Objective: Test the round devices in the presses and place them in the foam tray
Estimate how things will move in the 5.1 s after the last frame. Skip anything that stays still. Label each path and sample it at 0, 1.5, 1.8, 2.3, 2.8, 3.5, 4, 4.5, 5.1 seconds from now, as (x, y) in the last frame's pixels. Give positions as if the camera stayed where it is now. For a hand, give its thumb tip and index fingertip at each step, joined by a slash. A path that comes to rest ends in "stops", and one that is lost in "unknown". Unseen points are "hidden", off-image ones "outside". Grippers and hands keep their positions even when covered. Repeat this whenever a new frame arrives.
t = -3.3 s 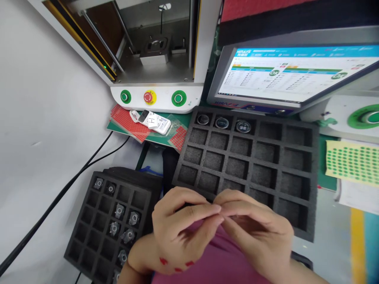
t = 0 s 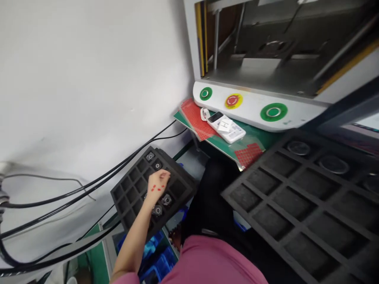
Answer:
round black smartwatch body: hidden (190, 191) (271, 207) (335, 187) (329, 189) stops
clear plastic film: hidden hidden hidden (378, 201) outside outside outside outside (307, 224)
small red sticker: (159, 189) (167, 216) (230, 228) (298, 197) (302, 228) outside outside (316, 265) (235, 209)
left hand: (171, 174)/(171, 176) (193, 193)/(187, 189) (285, 223)/(275, 210) (341, 193)/(336, 180) outside outside outside outside (305, 211)/(288, 218)

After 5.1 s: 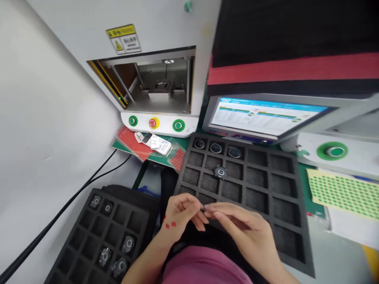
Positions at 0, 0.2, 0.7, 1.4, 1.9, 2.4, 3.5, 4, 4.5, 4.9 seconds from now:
round black smartwatch body: (220, 172) (220, 172) (220, 172) (220, 172) (220, 172) (221, 168) (214, 222) (221, 223) (226, 223) (226, 226)
round black smartwatch body: (108, 207) (108, 207) (108, 207) (108, 207) (108, 207) (108, 207) (108, 207) (105, 217) (103, 213) (168, 214)
clear plastic film: (205, 210) (191, 211) (169, 179) hidden hidden hidden hidden hidden hidden hidden
small red sticker: (168, 226) (154, 221) (151, 199) hidden hidden hidden (172, 239) (156, 235) (141, 232) (129, 229)
left hand: (199, 202)/(202, 210) (177, 195)/(189, 203) (168, 178)/(165, 178) (158, 161)/(158, 162) (161, 155)/(159, 155) (224, 174)/(232, 168) (217, 258)/(202, 213) (111, 212)/(110, 212) (113, 205)/(108, 206) (165, 210)/(177, 204)
right hand: (216, 212)/(208, 214) (200, 216)/(191, 214) (192, 206)/(187, 199) (226, 219)/(217, 210) (338, 246)/(315, 229) (329, 245)/(303, 230) (211, 231)/(207, 221) unknown

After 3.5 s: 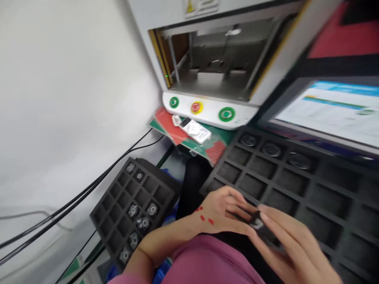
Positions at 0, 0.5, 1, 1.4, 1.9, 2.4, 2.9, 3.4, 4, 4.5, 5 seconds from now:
round black smartwatch body: (256, 220) (262, 224) (266, 227) (270, 229) outside (373, 225) (351, 208) stops
round black smartwatch body: (140, 175) (137, 180) (135, 177) (203, 195) (259, 171) (263, 171) (310, 177) (299, 173) (329, 219) (366, 237) (376, 244)
small red sticker: hidden hidden hidden hidden hidden hidden (318, 240) (299, 235) (351, 238) (378, 275) outside
small red sticker: (203, 218) (188, 209) (174, 201) (164, 195) hidden hidden hidden hidden (261, 214) (280, 251) (292, 262)
left hand: (259, 255)/(241, 207) (142, 178)/(141, 178) (145, 173)/(140, 172) (203, 190)/(212, 190) (256, 171)/(263, 167) (262, 172)/(263, 170) (303, 180)/(310, 174) (293, 176)/(298, 168) (337, 210)/(338, 213) outside/(341, 220) (367, 232)/(345, 229)

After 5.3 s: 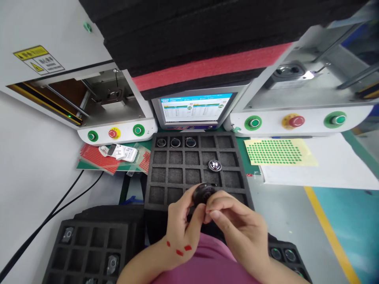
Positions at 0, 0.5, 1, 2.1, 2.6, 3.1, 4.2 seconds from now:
round black smartwatch body: (204, 195) (207, 198) (204, 203) (204, 217) (211, 227) (212, 230) (206, 232)
small red sticker: (208, 213) (212, 215) (211, 222) (210, 232) (210, 240) hidden (207, 246)
small red sticker: (179, 252) (160, 230) (161, 232) (160, 252) (160, 234) (163, 249) (156, 235)
left hand: (205, 204)/(209, 188) (210, 214)/(210, 182) (214, 228)/(207, 192) (216, 245)/(206, 202) (220, 272)/(203, 234) (223, 263)/(214, 223) (209, 277)/(207, 226)
right hand: (210, 209)/(211, 218) (214, 210)/(215, 218) (208, 217)/(214, 226) (209, 227)/(220, 228) (215, 245)/(205, 236) (209, 237)/(211, 239) (210, 256)/(199, 236)

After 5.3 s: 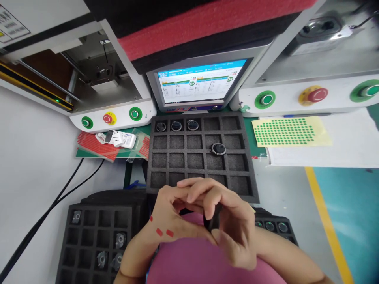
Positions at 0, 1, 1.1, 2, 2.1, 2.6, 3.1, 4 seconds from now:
round black smartwatch body: (219, 148) (219, 148) (219, 148) (219, 148) (219, 148) (219, 148) (219, 148) (235, 173)
round black smartwatch body: (211, 219) (211, 212) (210, 207) (179, 146) stops
small red sticker: (159, 232) (158, 222) (159, 218) (182, 178) (183, 179) (187, 186) (232, 175) (260, 193)
left hand: (222, 253)/(213, 212) (217, 253)/(204, 214) (216, 245)/(204, 209) (180, 150)/(177, 138) (177, 146)/(172, 135) (177, 147)/(168, 136) (213, 153)/(216, 147) (247, 177)/(235, 170)
right hand: (215, 236)/(210, 224) (214, 231)/(210, 217) (215, 225)/(209, 214) (197, 178)/(194, 180) (193, 182)/(189, 180) (189, 186)/(187, 190) (239, 172)/(236, 179) (260, 191)/(263, 197)

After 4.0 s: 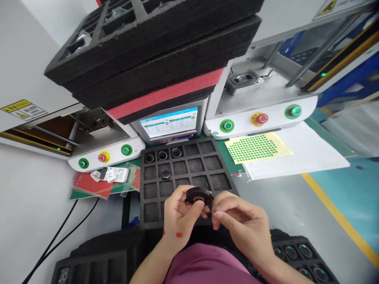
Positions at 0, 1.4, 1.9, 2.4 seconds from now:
round black smartwatch body: (199, 197) (208, 215) (206, 220) (205, 224)
small red sticker: (213, 212) (218, 229) (214, 237) (212, 238)
left hand: (205, 200)/(200, 194) (212, 235)/(211, 201) (218, 248)/(210, 202) (221, 258)/(205, 208)
right hand: (213, 210)/(216, 215) (217, 227)/(223, 239) (214, 231)/(220, 243) (212, 232)/(221, 231)

